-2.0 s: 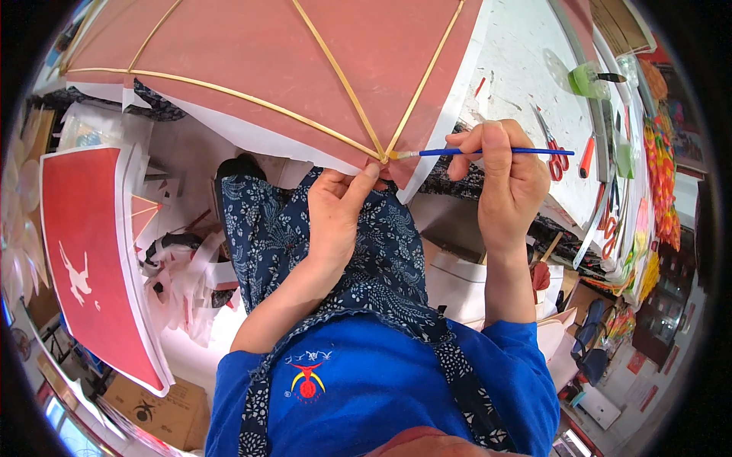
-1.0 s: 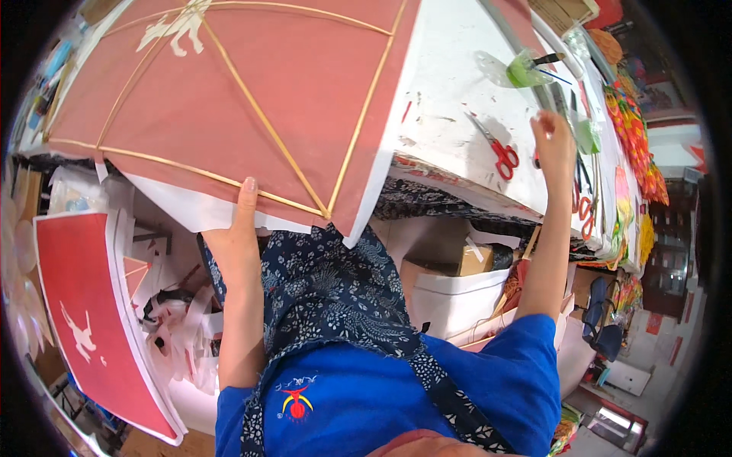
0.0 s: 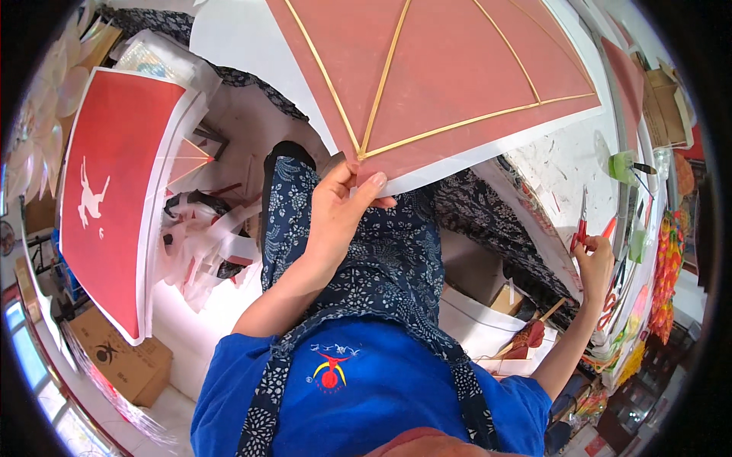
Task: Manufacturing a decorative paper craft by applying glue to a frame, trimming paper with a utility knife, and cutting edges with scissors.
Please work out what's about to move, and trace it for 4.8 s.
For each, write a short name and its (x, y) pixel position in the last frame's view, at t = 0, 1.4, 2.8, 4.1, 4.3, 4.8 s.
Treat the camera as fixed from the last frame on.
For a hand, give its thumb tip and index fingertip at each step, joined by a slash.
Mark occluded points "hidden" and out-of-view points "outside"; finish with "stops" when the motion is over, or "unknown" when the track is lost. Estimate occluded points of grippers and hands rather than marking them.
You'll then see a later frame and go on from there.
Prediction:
red paper kite with bamboo frame: (429, 63) (419, 71) (418, 74) (418, 69) (419, 67) (414, 61)
red-handled scissors: (581, 226) (405, 228) (401, 221) (568, 191) (571, 195) (589, 193)
left hand: (379, 177)/(383, 163) (372, 178)/(374, 175) (372, 183)/(376, 173) (346, 181)/(361, 176) (366, 189)/(374, 182) (319, 150)/(341, 158)
right hand: (582, 243)/(588, 241) (399, 258)/(417, 252) (393, 245)/(412, 248) (553, 204)/(554, 213) (565, 211)/(570, 216) (593, 211)/(598, 215)

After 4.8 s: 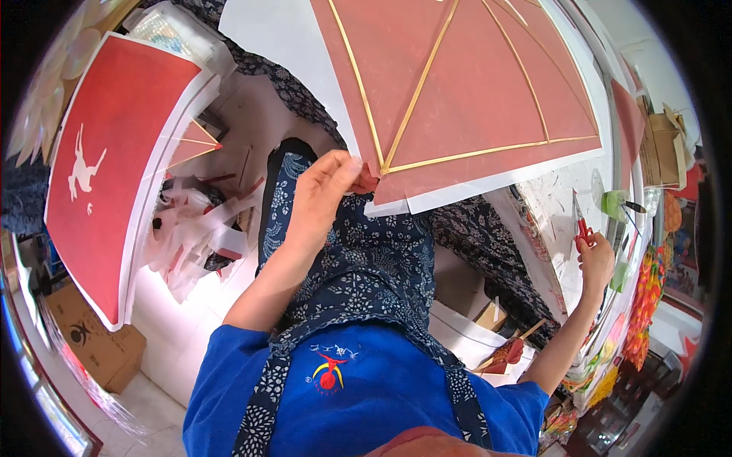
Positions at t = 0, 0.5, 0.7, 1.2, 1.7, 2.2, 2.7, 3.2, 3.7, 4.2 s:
red paper kite with bamboo frame: (452, 86) (462, 82) (479, 78) (469, 93) (448, 38) (435, 28) (478, 94) (477, 111) stops
blue glue brush: (631, 221) (631, 221) (631, 221) (635, 211) (563, 226) (526, 206) (556, 240) (510, 231) (508, 232) (503, 238)
left hand: (347, 154)/(365, 165) (393, 165)/(402, 171) (400, 176)/(409, 182) (409, 177)/(418, 187) (436, 185)/(439, 196) (435, 167)/(439, 181) (420, 179)/(430, 178) (419, 180)/(425, 178) stops
right hand: (582, 241)/(586, 245) (600, 237)/(594, 247) (618, 244)/(620, 250) (648, 218)/(642, 209) (605, 247)/(597, 228) (596, 209)/(569, 200) (582, 249)/(560, 237) (516, 241)/(502, 236) (514, 243)/(500, 238) (493, 241)/(494, 240)

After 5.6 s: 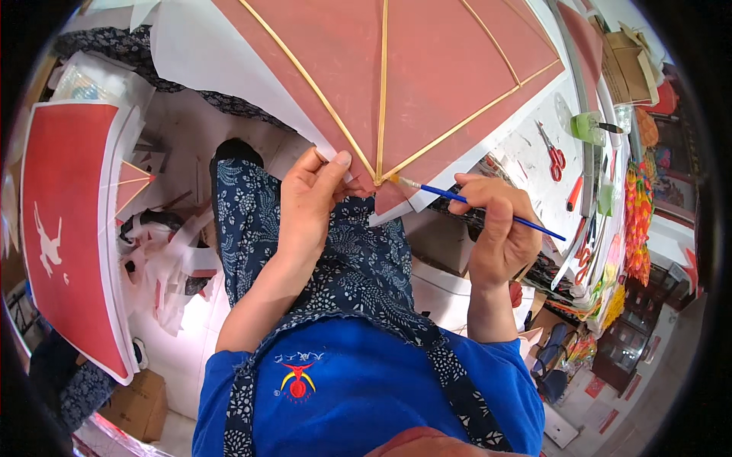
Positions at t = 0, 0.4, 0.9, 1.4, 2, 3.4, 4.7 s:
red paper kite with bamboo frame: (389, 69) (388, 69) (388, 61) outside (389, 53) (391, 31) (333, 22)
blue glue brush: (478, 206) (457, 223) (472, 209) (490, 168) (486, 197) (614, 210) (612, 152)
left hand: (343, 153)/(354, 155) (345, 154)/(354, 157) (350, 158)/(356, 161) (370, 138)/(372, 149) (344, 152)/(352, 156) (322, 154)/(335, 141) (188, 131)/(204, 125)
right hand: (487, 201)/(467, 202) (455, 214)/(446, 217) (496, 210)/(472, 207) (514, 177)/(486, 173) (518, 195)/(486, 192) (632, 223)/(618, 202) (481, 163)/(444, 152)

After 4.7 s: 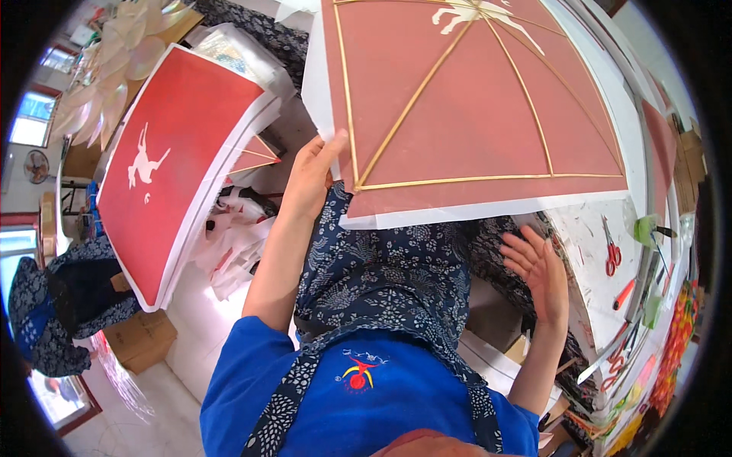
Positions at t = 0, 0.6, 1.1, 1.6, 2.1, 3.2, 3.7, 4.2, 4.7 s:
red paper kite with bamboo frame: (469, 97) (466, 97) (446, 108) (463, 102) (479, 110) (423, 89) (396, 66) (385, 60) (381, 60)
orange-red utility knife: (624, 294) (624, 294) (624, 294) (624, 294) hidden (547, 131) (360, 122) (331, 109) (347, 105)
left hand: (341, 135)/(352, 137) (355, 145)/(356, 132) (332, 137)/(333, 121) (301, 116)/(320, 108) (317, 179)/(317, 175) (319, 158)/(332, 162) (335, 171)/(337, 170) (336, 176)/(334, 171) (335, 177)/(331, 170)
right hand: (551, 239)/(525, 227) (519, 185)/(516, 176) (504, 195)/(500, 186) (501, 187)/(481, 182) (630, 264)/(632, 260) (588, 161)/(514, 68) (344, 121)/(345, 115) (319, 132)/(322, 116) (325, 128)/(339, 120)

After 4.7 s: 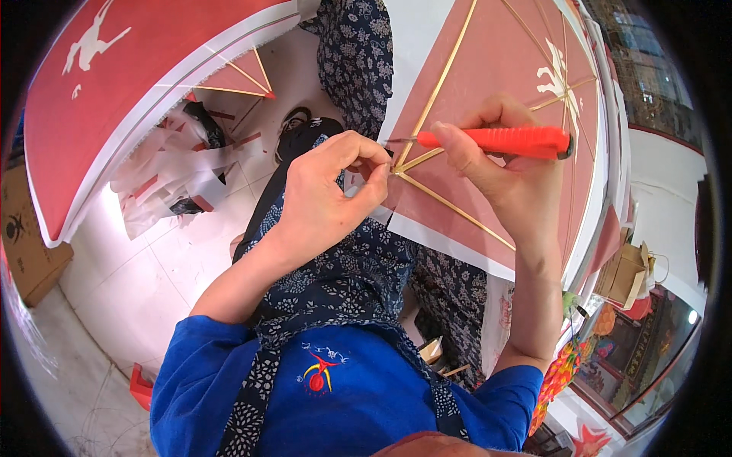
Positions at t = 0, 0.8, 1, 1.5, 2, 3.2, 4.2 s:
red paper kite with bamboo frame: (503, 86) (498, 84) (499, 82) (495, 80) (496, 119) (531, 96) (510, 70)
orange-red utility knife: (494, 142) (492, 147) (488, 144) (503, 143) (500, 231) (601, 29) outside
left hand: (380, 173)/(381, 163) (378, 173)/(381, 162) (378, 172)/(380, 162) (374, 164)/(372, 154) (383, 187)/(382, 197) outside outside
right hand: (442, 137)/(459, 137) (457, 163)/(447, 145) (455, 163)/(443, 146) (458, 163)/(457, 139) (466, 244)/(462, 224) (572, 19)/(561, 20) outside

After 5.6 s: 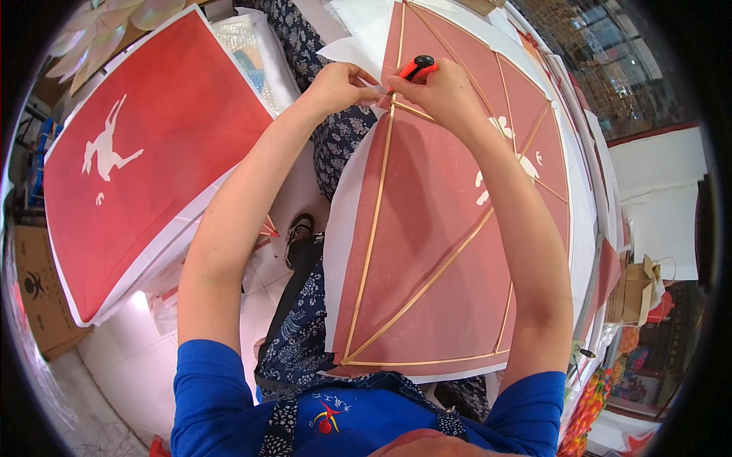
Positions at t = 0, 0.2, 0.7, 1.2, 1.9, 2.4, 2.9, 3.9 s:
red paper kite with bamboo frame: (457, 206) (457, 206) (457, 204) (457, 204) (458, 205) (457, 206) (494, 267) (506, 293)
orange-red utility knife: (412, 72) (409, 72) (423, 61) (410, 81) (413, 79) (408, 81) (609, 289) hidden
left hand: (376, 94)/(370, 84) (377, 95)/(371, 85) (378, 87)/(368, 99) (376, 120)/(364, 124) (377, 117)/(360, 120) (372, 114)/(361, 114) (313, 216)/(329, 184) (444, 324)/(437, 319)
right hand: (393, 83)/(409, 90) (392, 84)/(410, 91) (400, 70)/(413, 79) (394, 93)/(405, 99) (393, 90)/(408, 97) (393, 96)/(410, 100) (591, 275)/(601, 261) (535, 375)/(540, 368)

